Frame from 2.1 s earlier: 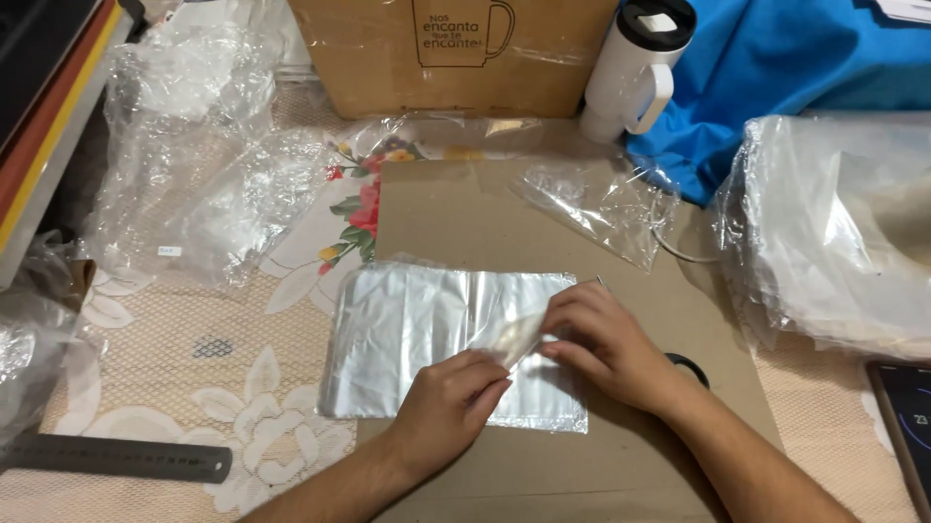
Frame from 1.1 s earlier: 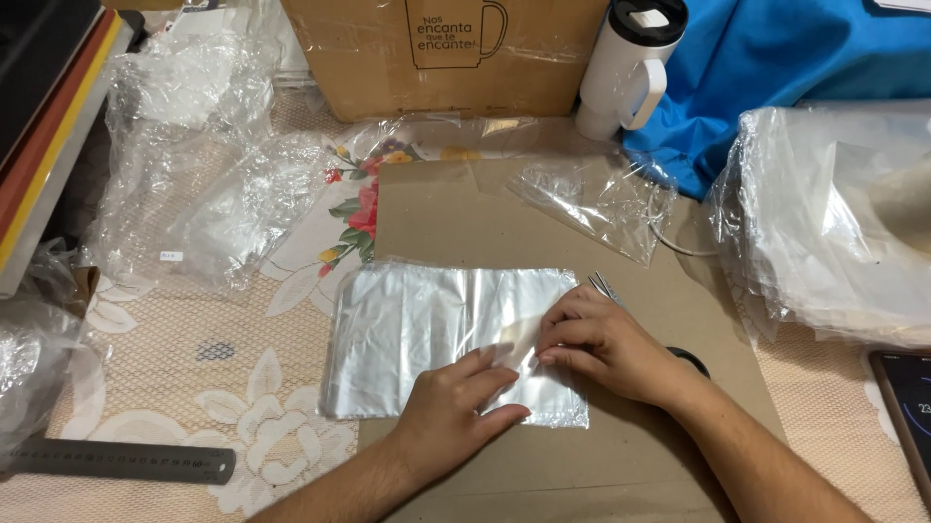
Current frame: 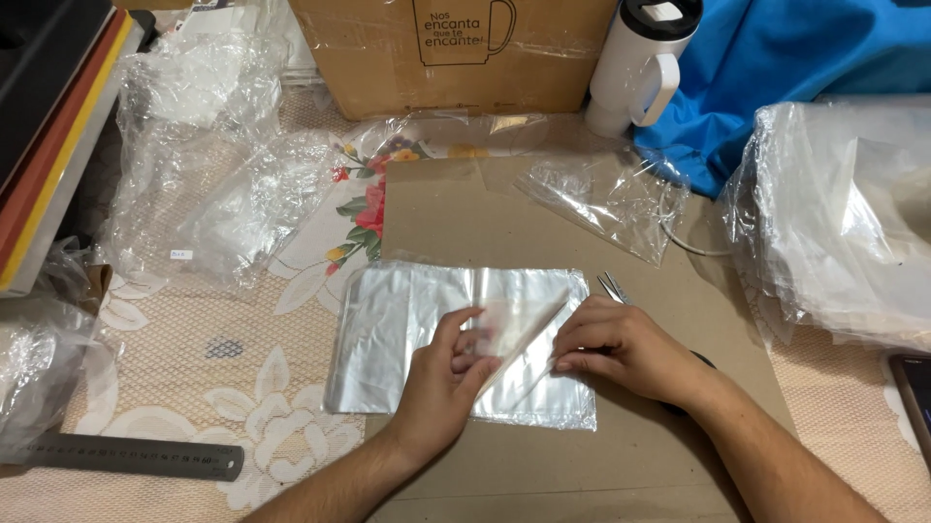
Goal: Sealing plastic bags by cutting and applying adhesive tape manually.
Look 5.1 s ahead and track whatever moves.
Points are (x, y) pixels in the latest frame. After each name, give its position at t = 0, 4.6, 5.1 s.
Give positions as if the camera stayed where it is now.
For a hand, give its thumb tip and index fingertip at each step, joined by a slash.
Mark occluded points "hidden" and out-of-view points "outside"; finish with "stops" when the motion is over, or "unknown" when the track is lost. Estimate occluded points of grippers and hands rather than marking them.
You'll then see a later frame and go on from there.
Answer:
stack of shiny clear plastic bags: (463, 344) (477, 301) (477, 301)
flat pack of cellophane bags with white label: hidden outside (233, 437)
left hand: (498, 362)/(485, 316) outside (275, 510)/(289, 506)

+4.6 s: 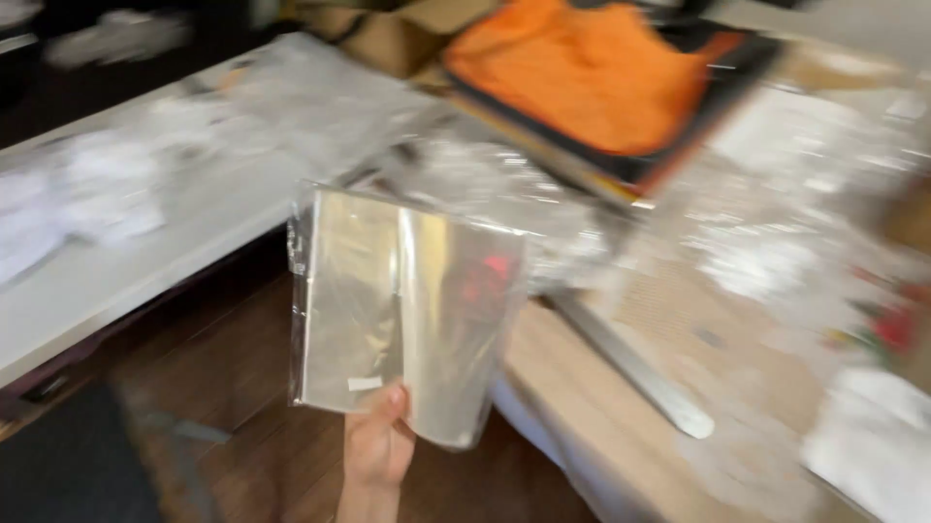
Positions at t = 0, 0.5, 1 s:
flat pack of cellophane bags with white label: (407, 312) (767, 412) outside
left hand: (396, 394)/(404, 375) (733, 499)/(733, 505) outside/(808, 467)

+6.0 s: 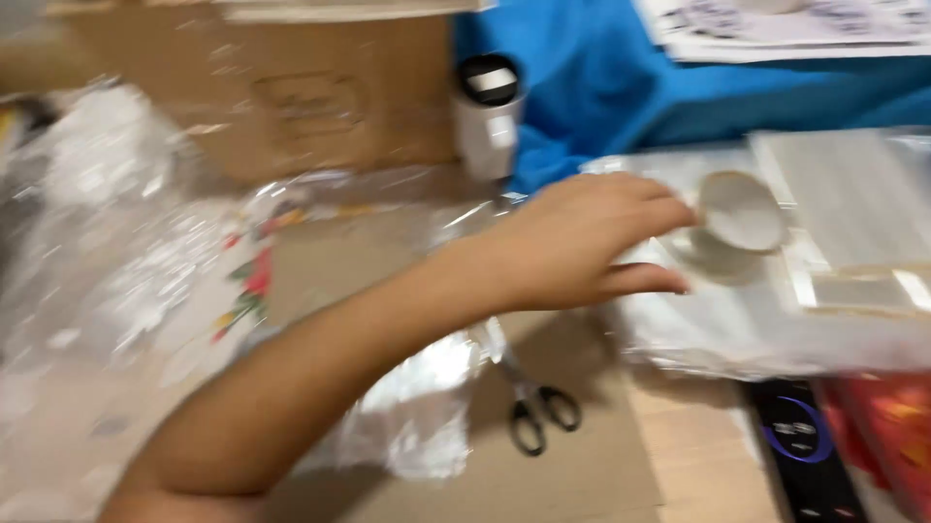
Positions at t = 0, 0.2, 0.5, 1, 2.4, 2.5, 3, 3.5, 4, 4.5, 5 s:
stack of shiny clear plastic bags: (386, 400) (386, 400) (360, 391) (356, 395) (350, 398) (351, 396) (348, 398) (354, 399) (352, 398) (348, 399) (360, 393)
left hand: (684, 292)/(693, 230) (371, 336)/(377, 294) (389, 496)/(385, 402) (383, 495)/(373, 429) (377, 446)/(389, 421) (403, 468)/(400, 421) (365, 417)/(352, 386) (379, 429)/(385, 418) (385, 430)/(360, 435) (358, 414)/(369, 379) (359, 413)/(365, 416)

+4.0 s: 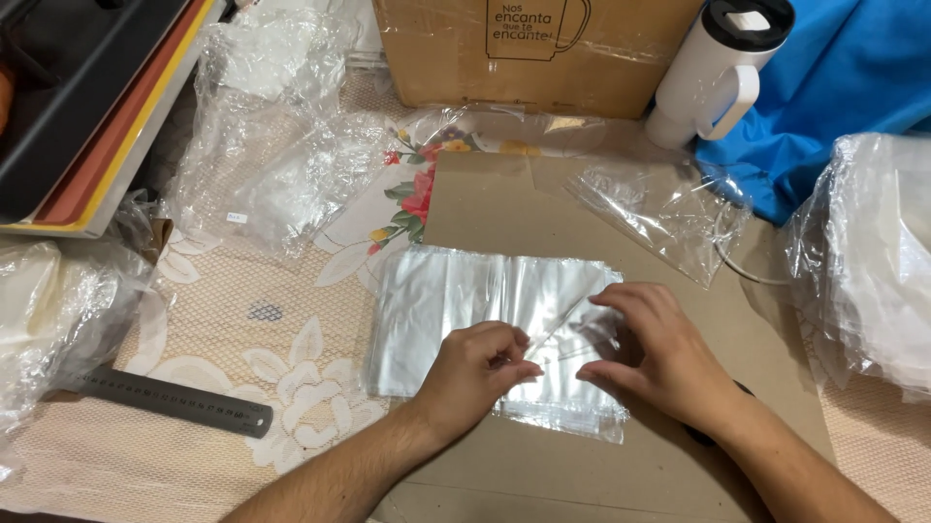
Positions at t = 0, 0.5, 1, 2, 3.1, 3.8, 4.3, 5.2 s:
left hand: (539, 373)/(514, 373) (527, 350)/(546, 316) (517, 350)/(525, 354) (537, 365)/(543, 360) (540, 368)/(543, 367) (556, 399)/(542, 364) (534, 362)/(538, 361) (540, 377)/(544, 357)
right hand: (584, 380)/(594, 301) (589, 337)/(584, 329) (615, 313)/(625, 292) (589, 346)/(581, 343) (598, 335)/(589, 335) (590, 364)/(578, 362) (598, 369)/(593, 309) (583, 341)/(580, 328)

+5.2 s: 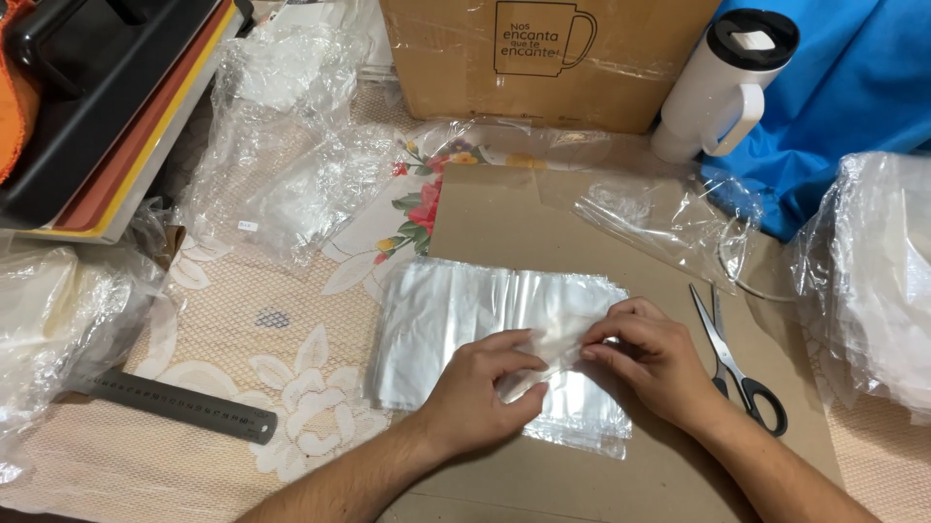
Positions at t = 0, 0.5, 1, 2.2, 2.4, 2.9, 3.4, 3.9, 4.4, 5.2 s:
stack of shiny clear plastic bags: (500, 349) (501, 350) (503, 351) (526, 324) (506, 332) (502, 351) stops
left hand: (542, 390)/(546, 370) (541, 375)/(524, 374) (546, 386)/(549, 368) (560, 398)/(574, 370) (550, 374)/(550, 368) (524, 361)/(548, 326) (536, 372)/(550, 367) (536, 371)/(547, 360) (554, 398)/(551, 362) (528, 368)/(557, 351)
right hand: (586, 354)/(582, 341) (585, 374)/(584, 338) (588, 360)/(584, 342) (610, 344)/(614, 343) (582, 362)/(592, 340) (598, 415)/(578, 373) (592, 404)/(586, 390) (594, 360)/(591, 335) (580, 387)/(576, 380) (588, 401)/(585, 390)

